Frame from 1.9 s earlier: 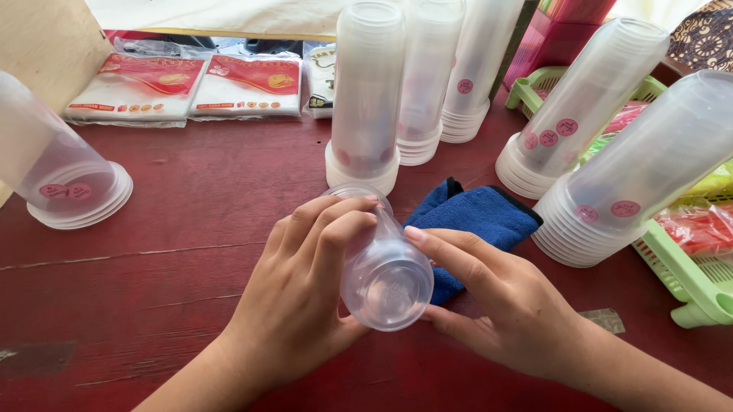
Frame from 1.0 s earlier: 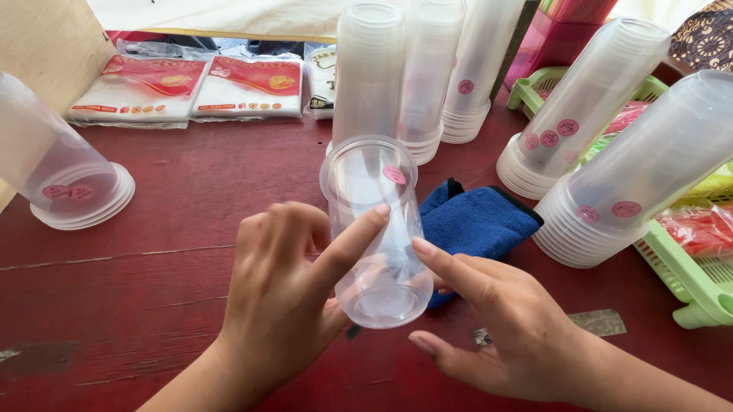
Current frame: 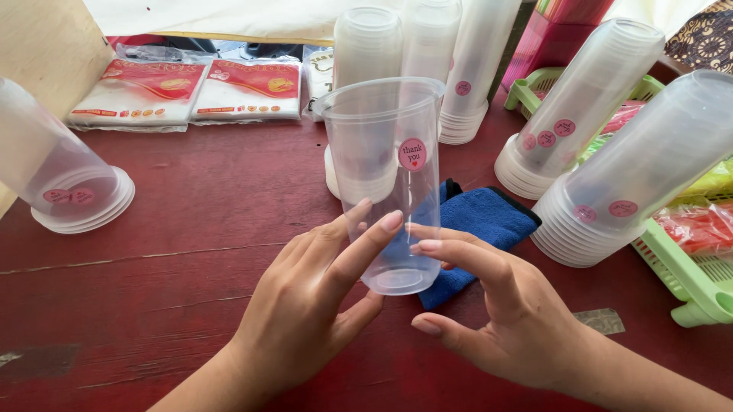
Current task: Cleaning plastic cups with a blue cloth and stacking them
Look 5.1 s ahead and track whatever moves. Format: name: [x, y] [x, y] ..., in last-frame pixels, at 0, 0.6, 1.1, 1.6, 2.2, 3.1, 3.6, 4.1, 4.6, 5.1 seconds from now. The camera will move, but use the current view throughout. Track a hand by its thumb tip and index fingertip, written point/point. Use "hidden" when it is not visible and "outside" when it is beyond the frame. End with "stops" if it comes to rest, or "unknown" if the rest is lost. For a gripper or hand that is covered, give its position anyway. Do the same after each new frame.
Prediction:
clear plastic cup with pink sticker: [389, 187] [391, 184] [425, 172] [439, 252] [427, 242] [417, 212] [426, 224] [351, 202] [369, 197] [372, 190]
left hand: [383, 285]/[388, 222] [384, 283]/[392, 224] [380, 299]/[431, 266] [409, 313]/[426, 275] [399, 315]/[403, 287] [388, 310]/[409, 285] [389, 312]/[395, 301] [400, 310]/[387, 216] [393, 297]/[368, 238] [274, 241]/[330, 218]
right hand: [418, 326]/[432, 251] [417, 320]/[430, 246] [438, 313]/[493, 186] [428, 298]/[454, 188] [427, 296]/[452, 190] [442, 295]/[457, 187] [451, 313]/[470, 188] [446, 300]/[471, 219] [459, 281]/[499, 212] [464, 275]/[486, 225]

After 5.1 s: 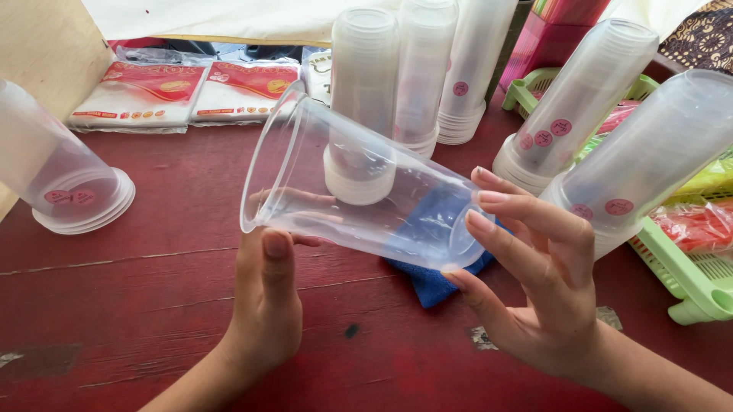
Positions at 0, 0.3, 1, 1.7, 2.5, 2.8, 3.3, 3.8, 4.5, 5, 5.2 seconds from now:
clear plastic cup with pink sticker: [366, 189] [371, 187] [399, 228] [376, 253] [350, 238] [397, 229] [442, 283] [219, 151] outside [17, 112] [27, 119]
left hand: [269, 239]/[326, 218] [259, 222]/[288, 199] [303, 205]/[330, 259] [353, 237]/[360, 298] [323, 214]/[326, 265] [310, 201]/[299, 257] [300, 153]/[267, 132] [157, 110]/outside [115, 110]/outside [136, 128]/[17, 118] [141, 134]/[49, 129]
right hand: [458, 273]/[479, 223] [460, 276]/[482, 228] [453, 290]/[498, 220] [449, 307]/[445, 240] [429, 319]/[430, 235] [432, 326]/[465, 203] [466, 337]/[462, 224] [277, 158]/[275, 135] outside [6, 97]/outside [22, 105]/outside

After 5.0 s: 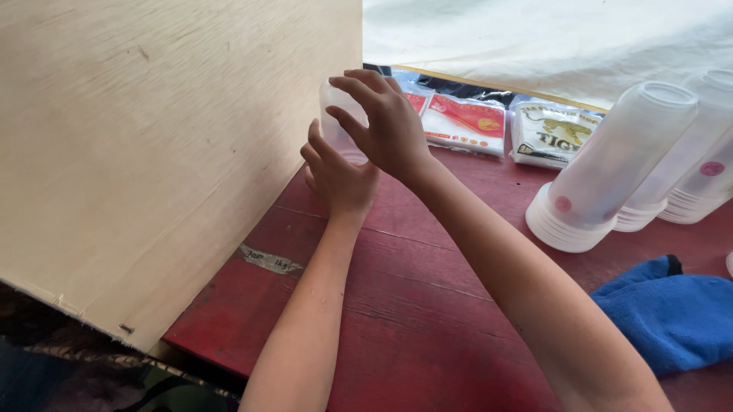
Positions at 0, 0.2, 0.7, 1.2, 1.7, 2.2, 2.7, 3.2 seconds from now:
clear plastic cup with pink sticker: [344, 124] [346, 129] [356, 162] [356, 162] hidden hidden hidden hidden
left hand: [380, 144]/[317, 122] [379, 149]/[326, 132] [434, 136]/[346, 98] [719, 266]/[700, 234] outside outside outside outside
right hand: [331, 110]/[332, 82] [335, 117]/[336, 89] [470, 125]/[475, 100] outside outside outside outside outside

